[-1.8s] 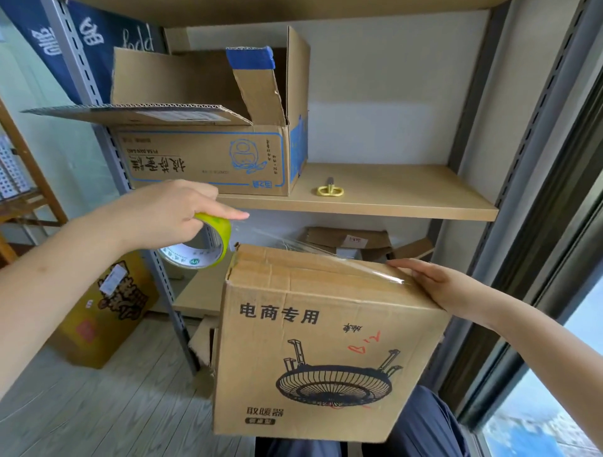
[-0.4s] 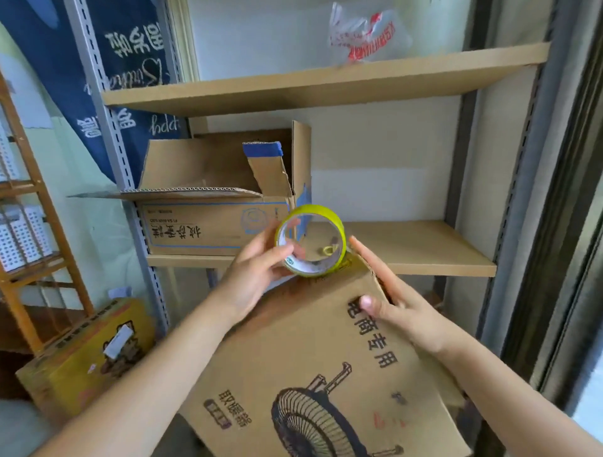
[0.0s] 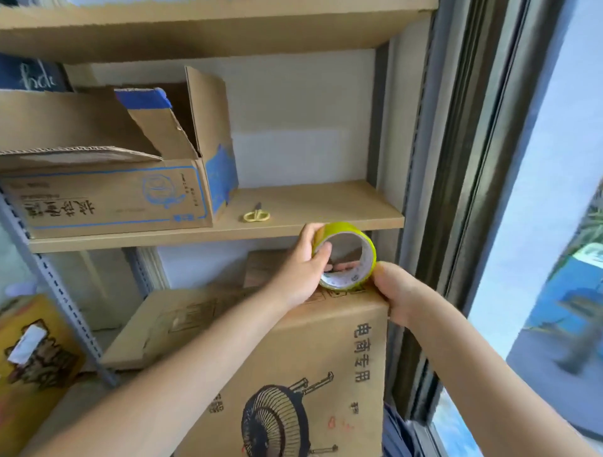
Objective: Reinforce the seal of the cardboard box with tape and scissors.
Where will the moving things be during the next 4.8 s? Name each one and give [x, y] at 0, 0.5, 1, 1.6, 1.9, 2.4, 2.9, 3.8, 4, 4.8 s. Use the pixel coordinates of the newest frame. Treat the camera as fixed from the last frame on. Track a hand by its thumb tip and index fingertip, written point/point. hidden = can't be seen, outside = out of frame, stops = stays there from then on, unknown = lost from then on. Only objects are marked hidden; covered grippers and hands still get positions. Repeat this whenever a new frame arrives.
cardboard box with heater drawing: [297, 377] [281, 381] [281, 381] [228, 366] [261, 371] [280, 390] [268, 379] [268, 385] [264, 391] [223, 352]
yellow-green tape roll: [343, 256] [110, 296] [120, 356] [136, 247] [286, 238] [328, 268] [108, 295] [113, 350] [107, 352] [269, 245]
left hand: [326, 243]/[332, 230] [105, 265]/[178, 255] [119, 320]/[164, 279] [126, 238]/[134, 204] [280, 244]/[281, 239] [314, 252]/[324, 246] [93, 268]/[167, 255] [114, 314]/[175, 277] [114, 329]/[162, 308] [260, 255]/[265, 260]
right hand: [342, 272]/[328, 277] [343, 269]/[336, 271] [293, 272]/[283, 262] [194, 294]/[184, 222] [318, 258]/[296, 252] [351, 284]/[338, 289] [339, 288]/[330, 284] [206, 289]/[222, 281] [132, 391]/[150, 292] [319, 222]/[295, 242]

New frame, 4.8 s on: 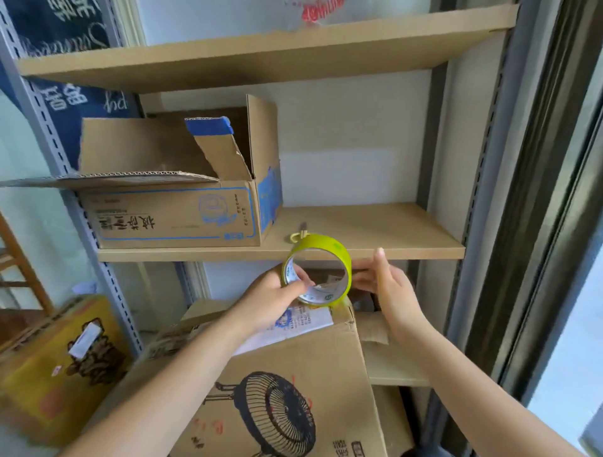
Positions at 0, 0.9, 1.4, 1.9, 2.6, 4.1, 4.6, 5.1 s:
cardboard box with heater drawing: [273, 391] [273, 391] [281, 370] [385, 377] [353, 382] [314, 375] [320, 354] [322, 351]
yellow-green tape roll: [318, 271] [299, 279] [317, 290] [377, 300] [289, 303] [241, 299] [255, 284] [244, 285]
small yellow-handled scissors: [301, 234] [320, 240] [363, 283] [448, 272] [355, 281] [297, 291] [293, 289] [288, 288]
left hand: [309, 283]/[313, 286] [286, 268]/[275, 291] [314, 261]/[309, 296] [373, 260]/[387, 288] [284, 273]/[291, 281] [267, 306]/[238, 290] [280, 296]/[253, 276] [269, 285]/[255, 280]
right hand: [371, 250]/[343, 269] [319, 259]/[320, 265] [353, 297]/[344, 301] [443, 290]/[433, 290] [358, 291]/[355, 297] [309, 295]/[304, 292] unknown

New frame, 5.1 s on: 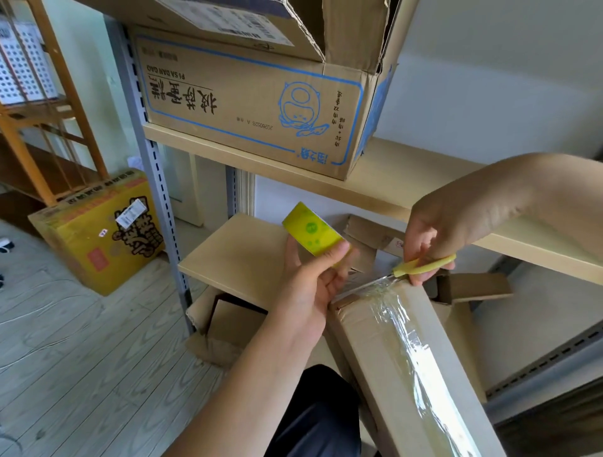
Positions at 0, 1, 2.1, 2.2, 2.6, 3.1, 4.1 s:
cardboard box with heater drawing: [410, 372] [404, 364] [408, 333] [408, 333] [408, 333] [408, 333] [392, 410]
yellow-green tape roll: [313, 231] [433, 229] [546, 281] [545, 286] [542, 288] [555, 292] [534, 294]
small yellow-handled scissors: [398, 272] [494, 200] stops
left hand: [352, 247]/[326, 227] [405, 267]/[391, 199] [535, 225]/[539, 233] [545, 243]/[533, 241] [546, 248]/[529, 222] [579, 230]/[556, 217] [312, 323]/[313, 309]
right hand: [374, 324]/[377, 341] [411, 226]/[425, 187] [559, 263]/[524, 293] [561, 269]/[523, 294] [559, 268]/[522, 283] outside/[574, 304] [536, 413]/[482, 393]

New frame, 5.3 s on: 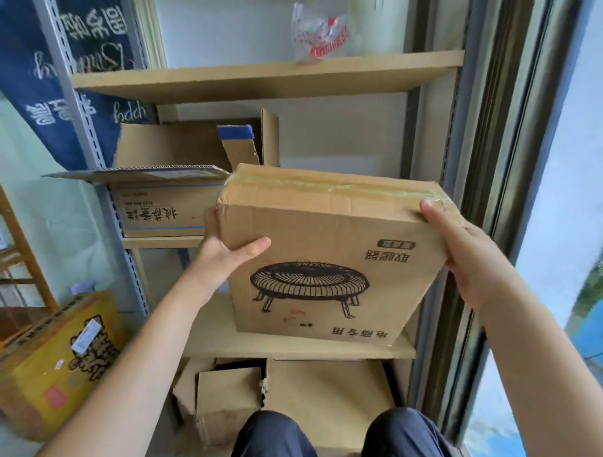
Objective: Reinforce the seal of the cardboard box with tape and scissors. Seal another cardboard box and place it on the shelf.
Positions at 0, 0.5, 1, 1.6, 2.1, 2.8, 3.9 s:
cardboard box with heater drawing: [330, 250] [374, 116] [358, 193] [341, 187] [351, 197] [366, 205] [366, 205]
small yellow-handled scissors: [341, 217] [341, 217] [341, 217] [341, 217] [344, 230] [284, 255] [322, 188]
open cardboard box with blue print: [179, 184] [179, 184] [179, 184] [179, 184] [179, 184] [179, 184] [205, 203]
left hand: [269, 247]/[257, 220] [293, 182]/[276, 135] [325, 236]/[281, 174] [322, 202]/[312, 208] [340, 243]/[343, 231] [277, 270]/[280, 263] [223, 179]/[224, 181]
right hand: [423, 203]/[409, 210] [522, 89]/[504, 71] [410, 212]/[424, 179] [373, 204]/[398, 154] [386, 224]/[407, 168] [278, 257]/[274, 274] [244, 175]/[258, 138]

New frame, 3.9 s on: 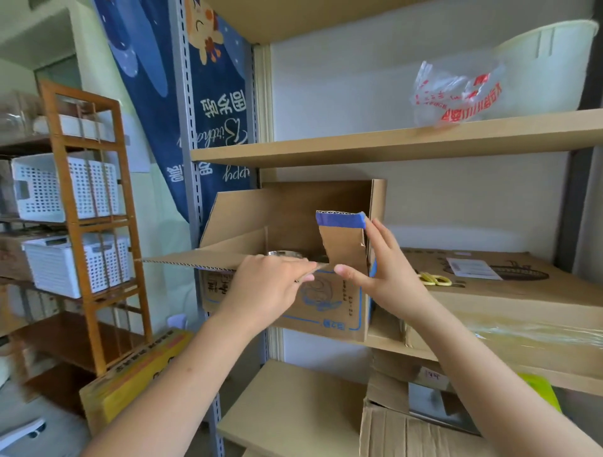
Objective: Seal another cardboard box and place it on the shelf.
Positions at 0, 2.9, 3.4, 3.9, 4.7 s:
yellow-green tape roll: [541, 389] [541, 389] [541, 389] [541, 389] [565, 413]
open cardboard box with blue print: [287, 269] outside outside outside outside
left hand: [310, 271]/[311, 270] outside outside outside outside
right hand: [336, 267]/[357, 217] outside outside outside [524, 365]/[532, 376]

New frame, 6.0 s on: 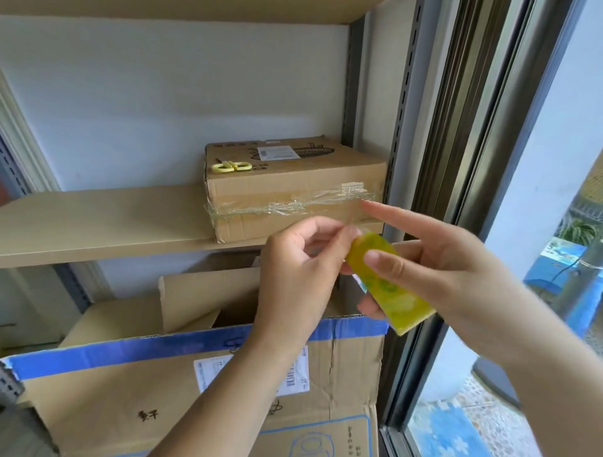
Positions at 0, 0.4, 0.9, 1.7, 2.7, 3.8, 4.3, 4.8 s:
yellow-green tape roll: [388, 283] [360, 434] [318, 369] [334, 343] [339, 358] outside outside outside
open cardboard box with blue print: [207, 377] [207, 377] [226, 407] [240, 365] [242, 380] [230, 421] [230, 416] [226, 410]
left hand: [352, 228]/[356, 232] [345, 338]/[345, 353] [329, 304]/[326, 314] [323, 284]/[322, 291] [342, 299]/[339, 302] [333, 304]/[322, 307] [314, 324]/[336, 284] [299, 376]/[339, 351]
right hand: [375, 259]/[362, 195] [346, 329]/[337, 296] [328, 306]/[333, 297] [336, 353]/[320, 387] [342, 359]/[318, 392] [334, 434]/outside [334, 427]/outside [334, 430]/outside

